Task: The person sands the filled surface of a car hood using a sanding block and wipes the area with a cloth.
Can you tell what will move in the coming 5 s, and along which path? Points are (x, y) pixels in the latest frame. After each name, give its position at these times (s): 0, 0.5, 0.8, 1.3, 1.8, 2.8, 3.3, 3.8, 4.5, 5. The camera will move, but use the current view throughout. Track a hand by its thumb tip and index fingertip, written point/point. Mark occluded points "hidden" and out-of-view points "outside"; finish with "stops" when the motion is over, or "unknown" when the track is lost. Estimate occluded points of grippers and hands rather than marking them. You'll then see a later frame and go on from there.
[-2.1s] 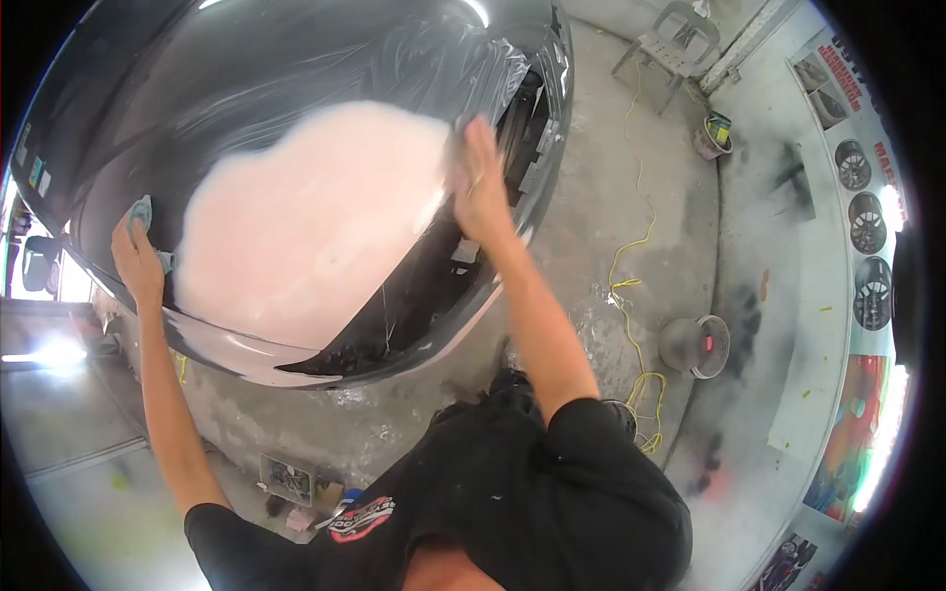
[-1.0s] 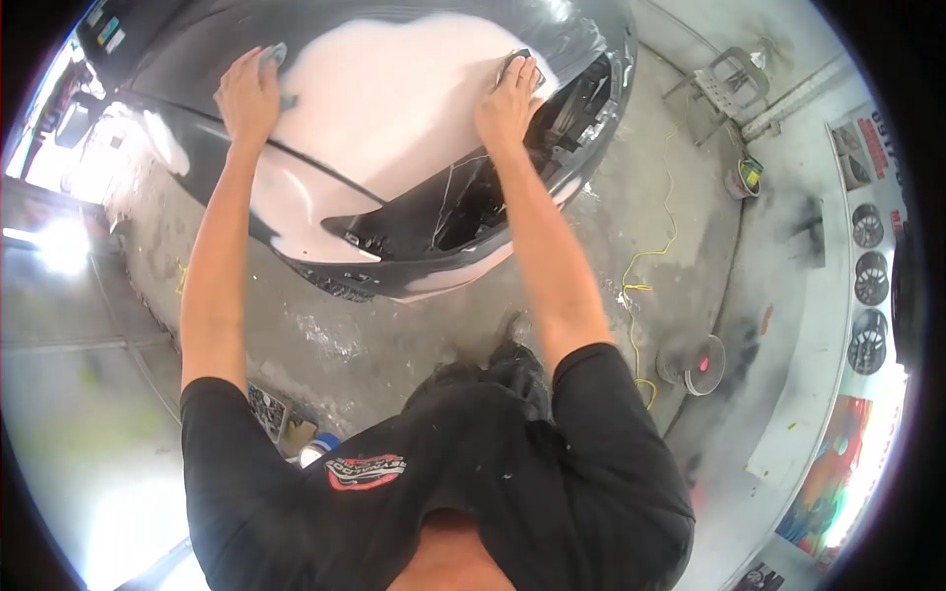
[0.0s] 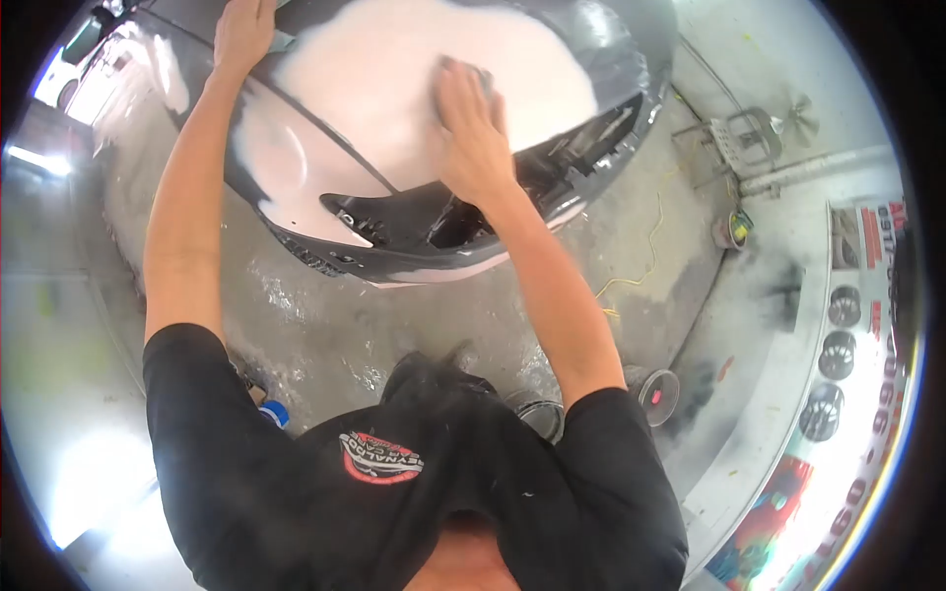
blue-green wiping cloth: (276, 30) (304, 14) (362, 77) (613, 385) (629, 156) outside outside (284, 67) (579, 45) (550, 61)
small dark sanding block: (457, 89) (577, 441) hidden hidden hidden hidden hidden hidden hidden hidden
left hand: outside (308, 29)/(302, 10) (377, 75)/(374, 51) (611, 372)/(612, 356) (432, 283)/(440, 246) (345, 379)/(357, 389) (358, 385)/(372, 394) (367, 352)/(373, 356) (364, 385)/(367, 392) (363, 347)/(366, 355)
right hand: (425, 128)/(444, 75) (576, 437)/(572, 438) (573, 464)/(569, 470) (603, 369)/(580, 347) (596, 188)/(598, 151) outside outside (306, 91)/(290, 55) (558, 84)/(569, 50) (558, 94)/(556, 67)

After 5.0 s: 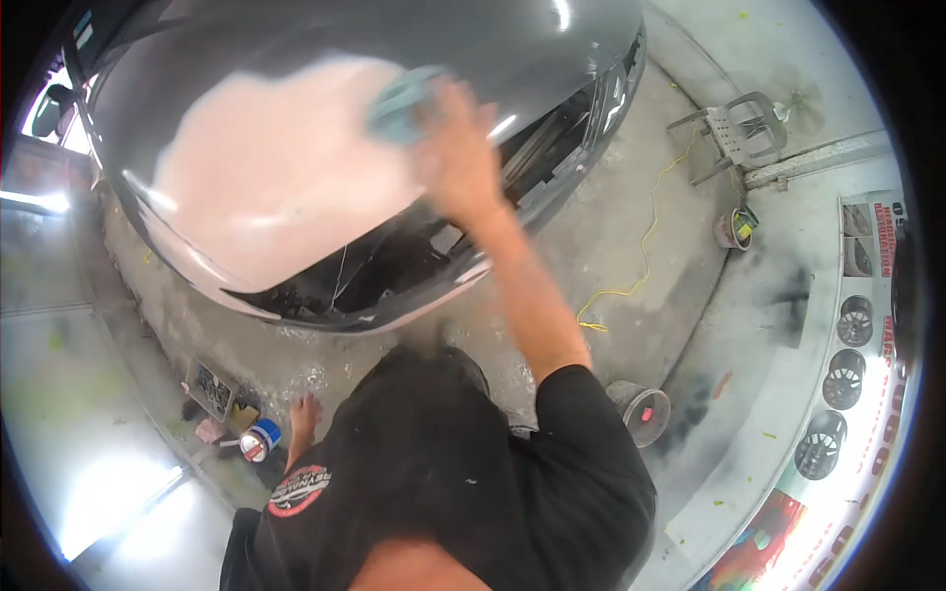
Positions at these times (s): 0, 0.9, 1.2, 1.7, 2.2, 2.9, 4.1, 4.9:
blue-green wiping cloth: (405, 103) (441, 357) (384, 369) (384, 377) (338, 165) hidden (339, 41) (278, 207)
left hand: (310, 390)/(315, 396) (431, 365)/(429, 332) (385, 387)/(383, 372) (361, 437)/(362, 404) (306, 391)/(303, 374) (291, 425)/(294, 433) (311, 433)/(318, 436) (301, 396)/(308, 399)
right hand: (418, 144)/(416, 108) (463, 337)/(439, 325) (435, 350)/(426, 343) (380, 372)/(385, 346) (303, 220)/(311, 170) (513, 88)/(526, 59) (324, 45)/(344, 8) (297, 267)/(266, 229)

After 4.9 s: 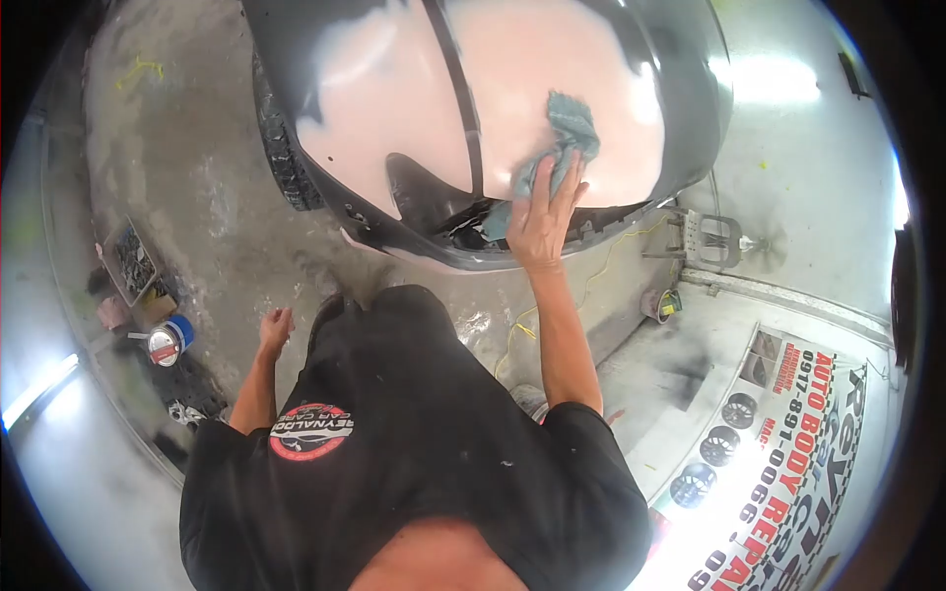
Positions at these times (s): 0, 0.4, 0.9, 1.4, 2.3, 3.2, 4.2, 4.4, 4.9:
blue-green wiping cloth: (562, 145) (549, 89) (676, 168) (670, 45) (685, 159) outside outside (658, 121) hidden
left hand: (289, 308)/(290, 312) (293, 317)/(293, 323) (302, 307)/(300, 312) (325, 338)/(328, 348) (292, 317)/(293, 327) (167, 286)/(176, 293) (153, 153)/(155, 169) (151, 138)/(152, 153) (155, 115)/(155, 128)
right hand: (513, 194)/(541, 151) outside (698, 142)/(704, 142) (652, 6)/(658, 9) (707, 141)/(711, 141) outside outside (666, 80)/(671, 80) unknown

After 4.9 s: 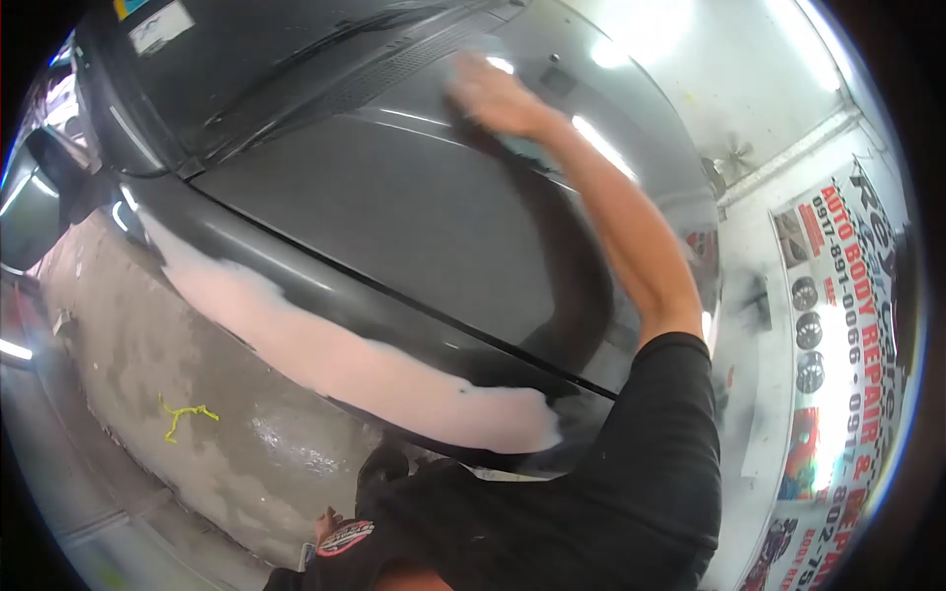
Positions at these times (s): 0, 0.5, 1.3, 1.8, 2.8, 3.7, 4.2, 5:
blue-green wiping cloth: (470, 74) (592, 132) (628, 129) (572, 191) (706, 362) (578, 378) (665, 358) (686, 353)
left hand: (328, 501)/(335, 507) (324, 478)/(328, 485) (344, 500)/(348, 506) (343, 475)/(344, 481) (399, 495)/(395, 484) (603, 391)/(569, 325) (675, 363)/(692, 327) (686, 352)/(693, 353)
right hand: (454, 87)/(455, 63) (582, 95)/(577, 82) (607, 125)/(603, 112) (576, 224)/(563, 193) (686, 364)/(701, 343) (579, 541)/(596, 515) (620, 529)/(619, 519) outside/(426, 589)

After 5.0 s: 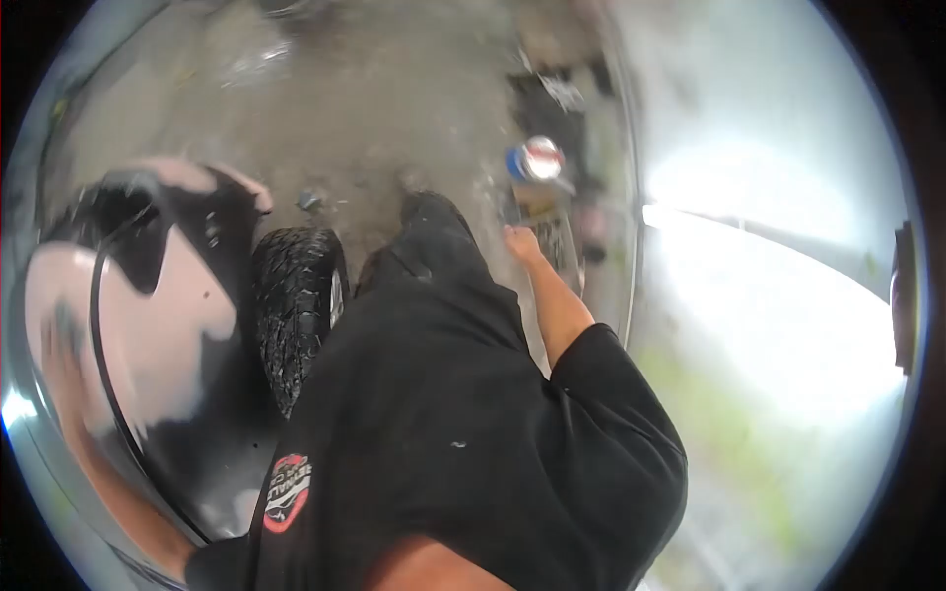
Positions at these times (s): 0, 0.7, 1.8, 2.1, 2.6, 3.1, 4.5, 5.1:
left hand: (63, 347)/(54, 323) (395, 268)/(383, 250) (450, 297)/(436, 277) (453, 294)/(439, 274) (460, 295)/(445, 276) (452, 278)/(429, 272) outside unknown
right hand: (501, 228)/(507, 235) (534, 273)/(532, 277) (521, 194)/(530, 193) (517, 187)/(525, 180) (508, 204)/(508, 199) (533, 305)/(531, 307) outside outside

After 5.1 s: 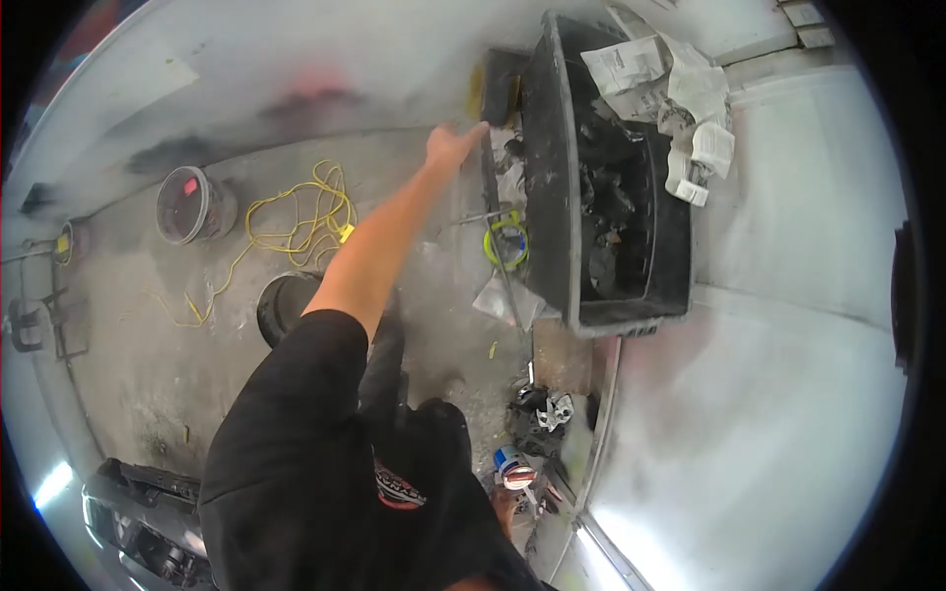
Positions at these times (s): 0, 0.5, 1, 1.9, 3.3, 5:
large black sanding block with yellow sandpaper: (498, 87) (501, 80) (463, 158) (247, 435) (305, 323) (279, 508)
left hand: (485, 130)/(457, 139) (499, 99)/(480, 102) (445, 178)/(448, 158) (259, 433)/(244, 420) (386, 501)/(394, 501) outside
right hand: (495, 490)/(490, 493) (503, 463)/(497, 470) (484, 333)/(486, 315) (264, 417)/(266, 396) (294, 320)/(299, 301) (267, 515)/(263, 484)

